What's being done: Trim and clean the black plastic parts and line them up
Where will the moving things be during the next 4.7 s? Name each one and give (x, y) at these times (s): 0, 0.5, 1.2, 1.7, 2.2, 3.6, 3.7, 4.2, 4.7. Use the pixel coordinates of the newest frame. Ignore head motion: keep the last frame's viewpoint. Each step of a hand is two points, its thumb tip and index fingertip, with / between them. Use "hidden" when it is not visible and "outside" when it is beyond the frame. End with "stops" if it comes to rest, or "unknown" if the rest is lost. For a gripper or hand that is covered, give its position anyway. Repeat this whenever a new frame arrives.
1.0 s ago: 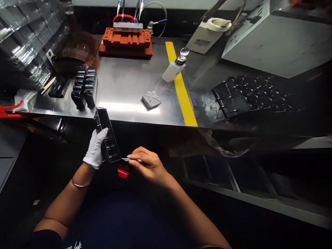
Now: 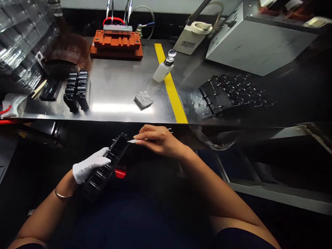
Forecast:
black plastic part: (106, 167) (107, 173) (109, 174) (115, 162) (120, 144) (115, 150) (117, 156) (125, 171) (120, 160)
slim trimming knife: (144, 140) (148, 138) (143, 136) (140, 139) (146, 140) (150, 145) (151, 148) (149, 149) (148, 157)
left hand: (113, 159)/(119, 155) (110, 162)/(119, 167) (114, 162)/(123, 174) (122, 161)/(122, 154) (121, 156)/(111, 139) (117, 157)/(111, 145) (115, 159)/(112, 148) (115, 170)/(121, 160) (114, 164)/(116, 150)
right hand: (137, 142)/(132, 140) (142, 141)/(135, 139) (135, 137)/(131, 135) (133, 138)/(127, 139) (137, 141)/(137, 139) (142, 150)/(142, 151) (142, 147)/(140, 152) (135, 149)/(138, 154) (141, 165)/(149, 165)

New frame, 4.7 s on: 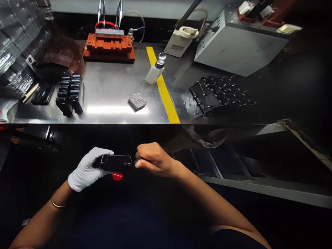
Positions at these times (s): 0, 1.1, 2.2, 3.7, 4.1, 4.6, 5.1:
black plastic part: (115, 163) (113, 159) (105, 151) (105, 151) (105, 150) (106, 150) (111, 155)
slim trimming knife: (141, 158) (141, 152) (128, 148) (132, 165) (134, 164) (137, 158) (143, 143)
left hand: (109, 167)/(111, 153) (109, 164)/(113, 149) (105, 147)/(110, 144) (109, 158)/(111, 143) (109, 158)/(111, 142) (107, 154)/(111, 143) unknown
right hand: (134, 167)/(143, 166) (129, 169)/(129, 160) (122, 147)/(122, 148) (122, 181)/(132, 173) (122, 179)/(135, 170) (123, 172)/(135, 166) (132, 149)/(129, 135)

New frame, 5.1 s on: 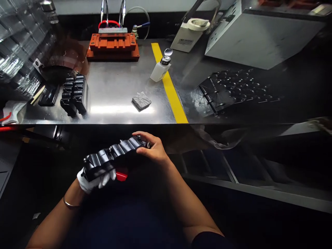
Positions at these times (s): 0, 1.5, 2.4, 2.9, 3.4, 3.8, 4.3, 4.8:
black plastic part: (113, 156) (103, 151) (113, 164) (99, 150) (108, 154) (106, 154) (104, 153) (104, 152)
slim trimming knife: (146, 145) (132, 156) (140, 153) (128, 147) (131, 154) (131, 155) (132, 154) (128, 147)
right hand: (135, 151)/(132, 135) (121, 167)/(128, 160) (132, 163)/(138, 168) (123, 146)/(117, 149) (127, 154)/(121, 156) (128, 156)/(123, 158) (127, 154)/(122, 156) (128, 142)/(123, 145)

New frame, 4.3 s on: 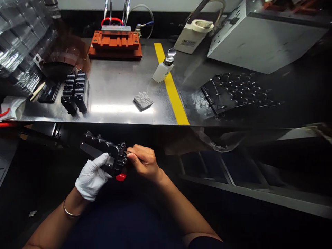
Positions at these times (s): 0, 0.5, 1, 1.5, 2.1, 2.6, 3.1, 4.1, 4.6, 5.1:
black plastic part: (105, 152) (104, 151) (90, 147) (90, 148) (96, 149) (96, 148) (109, 153) (109, 151) (116, 155) (119, 176)
slim trimming knife: (133, 154) (129, 147) (130, 157) (131, 157) (135, 154) (144, 159) (148, 156) (144, 165) (137, 160) (136, 161)
left hand: (108, 155)/(107, 150) (107, 156)/(107, 151) (107, 155)/(103, 143) (109, 159)/(103, 144) (111, 154)/(109, 150) (114, 155)/(112, 152) (115, 155)/(117, 149) (110, 152)/(113, 150) (111, 150)/(110, 153) (120, 159)/(113, 166)
right hand: (128, 154)/(123, 156) (129, 142)/(123, 144) (125, 157)/(121, 165) (126, 156)/(124, 165) (132, 151)/(128, 154) (127, 153)/(127, 159) (130, 163)/(137, 165) (134, 179)/(133, 170) (121, 158)/(122, 146) (127, 161)/(124, 163)

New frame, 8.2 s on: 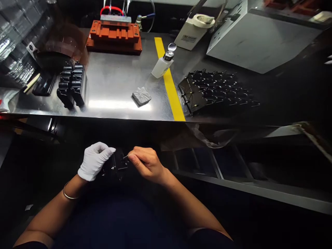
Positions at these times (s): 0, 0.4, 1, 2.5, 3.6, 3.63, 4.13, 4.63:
black plastic part: (115, 166) (116, 168) (118, 168) (115, 160) (114, 162) (114, 162) (118, 158) (115, 148)
slim trimming knife: (132, 155) (132, 159) (136, 164) (144, 149) (141, 152) (138, 152) (135, 157) (134, 157)
left hand: (115, 148)/(107, 155) (117, 150)/(109, 157) (119, 150)/(112, 156) (115, 137)/(112, 147) (115, 137)/(112, 149) (115, 137)/(112, 149) (114, 140)/(111, 145) (106, 125)/(107, 132)
right hand: (130, 156)/(129, 164) (130, 160)/(133, 169) (125, 177)/(140, 170) (134, 146)/(130, 149) (130, 150)/(128, 155) (130, 151)/(129, 157) (131, 160)/(138, 172) (117, 166)/(125, 155)

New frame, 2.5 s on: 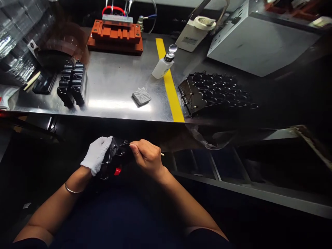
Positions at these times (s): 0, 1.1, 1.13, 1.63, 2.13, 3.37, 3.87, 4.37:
black plastic part: (114, 159) (112, 161) (113, 161) (116, 157) (114, 147) (59, 81) stops
black plastic part: (192, 97) (192, 97) (192, 97) (192, 97) (192, 97) (151, 92) (115, 123) (114, 119)
slim trimming knife: (143, 149) (140, 152) (137, 151) (134, 156) (133, 156) (184, 118) (165, 78) (182, 48)
folded gray cloth: (141, 97) (141, 97) (141, 97) (141, 97) (141, 97) hidden (159, 68) (174, 44)
left hand: (114, 136)/(112, 146) (115, 136)/(111, 148) (114, 137)/(111, 148) (114, 139)/(110, 144) (106, 124)/(107, 131) (133, 114)/(125, 105) (109, 117)/(123, 122) (110, 117)/(123, 123)
right hand: (132, 146)/(129, 149) (129, 149)/(127, 154) (129, 150)/(127, 157) (130, 159)/(136, 171) (115, 164)/(123, 154) (155, 112)/(161, 101) (154, 79)/(159, 70) (167, 56)/(172, 51)

